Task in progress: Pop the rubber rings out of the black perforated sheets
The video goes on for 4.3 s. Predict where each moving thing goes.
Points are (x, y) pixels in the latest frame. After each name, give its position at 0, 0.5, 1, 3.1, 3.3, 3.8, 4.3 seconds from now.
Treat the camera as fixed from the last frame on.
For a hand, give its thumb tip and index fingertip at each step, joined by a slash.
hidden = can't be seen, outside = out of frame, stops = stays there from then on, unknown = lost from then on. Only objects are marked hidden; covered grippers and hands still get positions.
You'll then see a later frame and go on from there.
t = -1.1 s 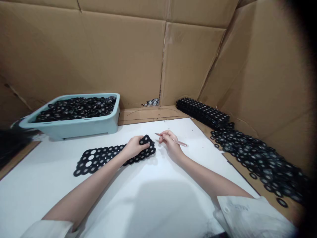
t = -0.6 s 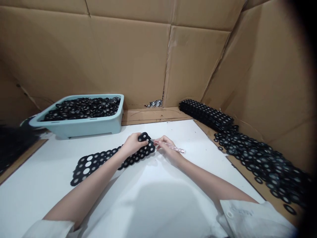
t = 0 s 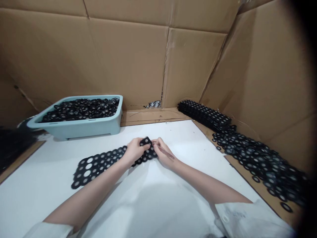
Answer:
black perforated rubber sheet: (113, 159) (119, 166) (115, 163) (123, 168) (116, 171) (126, 177) (126, 179)
slim pink craft knife: (163, 151) (168, 149) (165, 152) hidden (144, 148) (150, 152) (147, 163)
left hand: (151, 145)/(150, 146) (149, 141)/(148, 142) (150, 141)/(150, 143) (77, 182)/(80, 173) (78, 185)/(79, 180) (80, 174)/(88, 162) (82, 172)/(88, 161)

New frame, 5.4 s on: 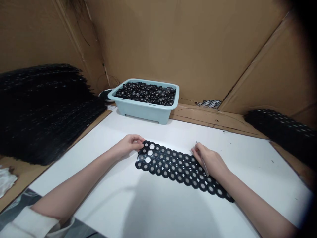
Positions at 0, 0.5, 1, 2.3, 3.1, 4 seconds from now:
black perforated rubber sheet: (179, 168) (179, 168) (180, 168) (188, 169) (188, 174) (197, 176)
slim pink craft knife: (203, 159) (203, 159) (202, 159) (166, 153) (170, 154) (185, 161)
left hand: (145, 146)/(146, 144) (145, 144)/(147, 144) (147, 148)/(147, 147) (149, 144)/(147, 149) (154, 156)/(151, 156) (157, 159)/(165, 159)
right hand: (194, 151)/(197, 154) (194, 151)/(197, 154) (194, 150)/(197, 154) (160, 148)/(160, 148) (161, 150)/(165, 148) (176, 159)/(182, 159)

